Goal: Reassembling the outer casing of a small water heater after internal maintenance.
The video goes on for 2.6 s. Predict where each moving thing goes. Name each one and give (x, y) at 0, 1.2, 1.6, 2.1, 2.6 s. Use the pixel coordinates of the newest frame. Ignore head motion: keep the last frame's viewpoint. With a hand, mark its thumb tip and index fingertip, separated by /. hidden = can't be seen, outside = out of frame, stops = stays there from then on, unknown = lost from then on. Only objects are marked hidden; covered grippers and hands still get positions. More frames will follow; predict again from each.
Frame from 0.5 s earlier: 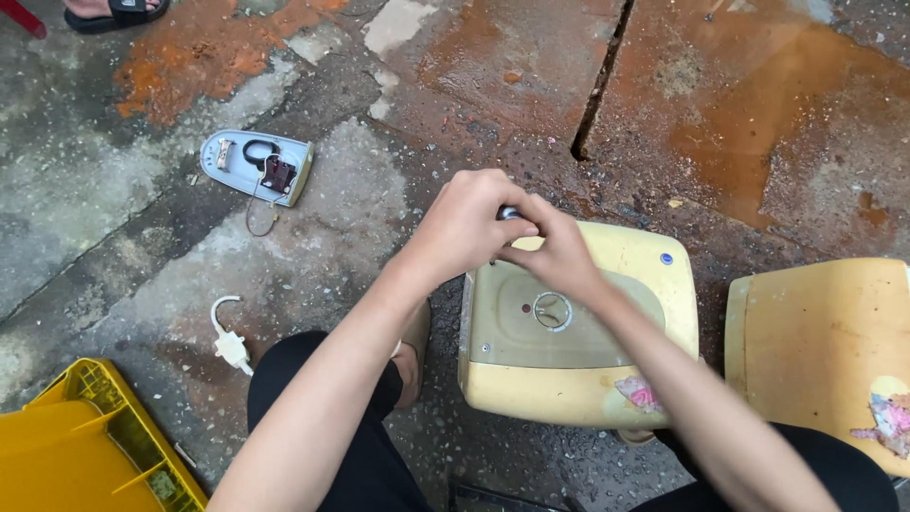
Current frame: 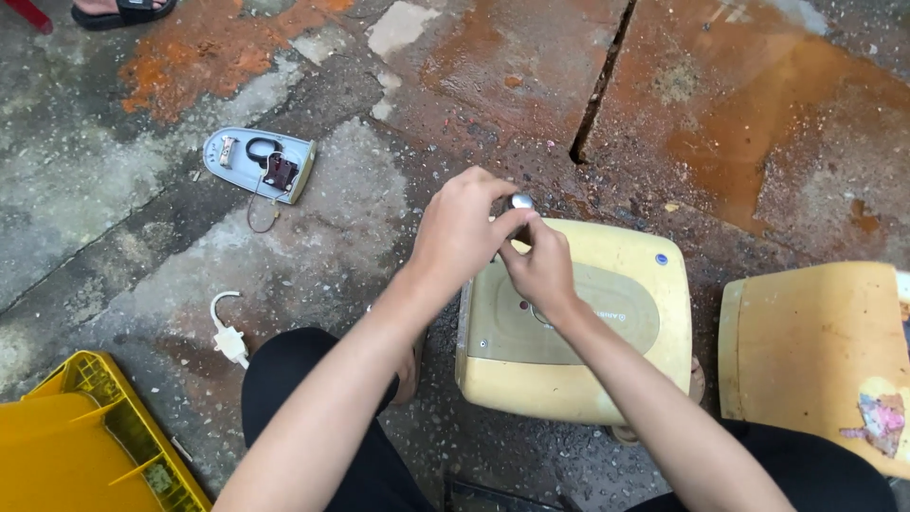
screwdriver with a shiny metal end cap: (518, 212) (517, 236) (516, 208) (528, 231) (512, 220)
left hand: (524, 216)/(514, 195) (524, 261)/(545, 231) (537, 228)/(539, 187) (535, 251)/(563, 219) (534, 229)/(505, 208)
right hand: (494, 240)/(509, 235) (488, 259)/(498, 230) (505, 227)/(506, 209) (525, 259)/(514, 242) (498, 244)/(503, 240)

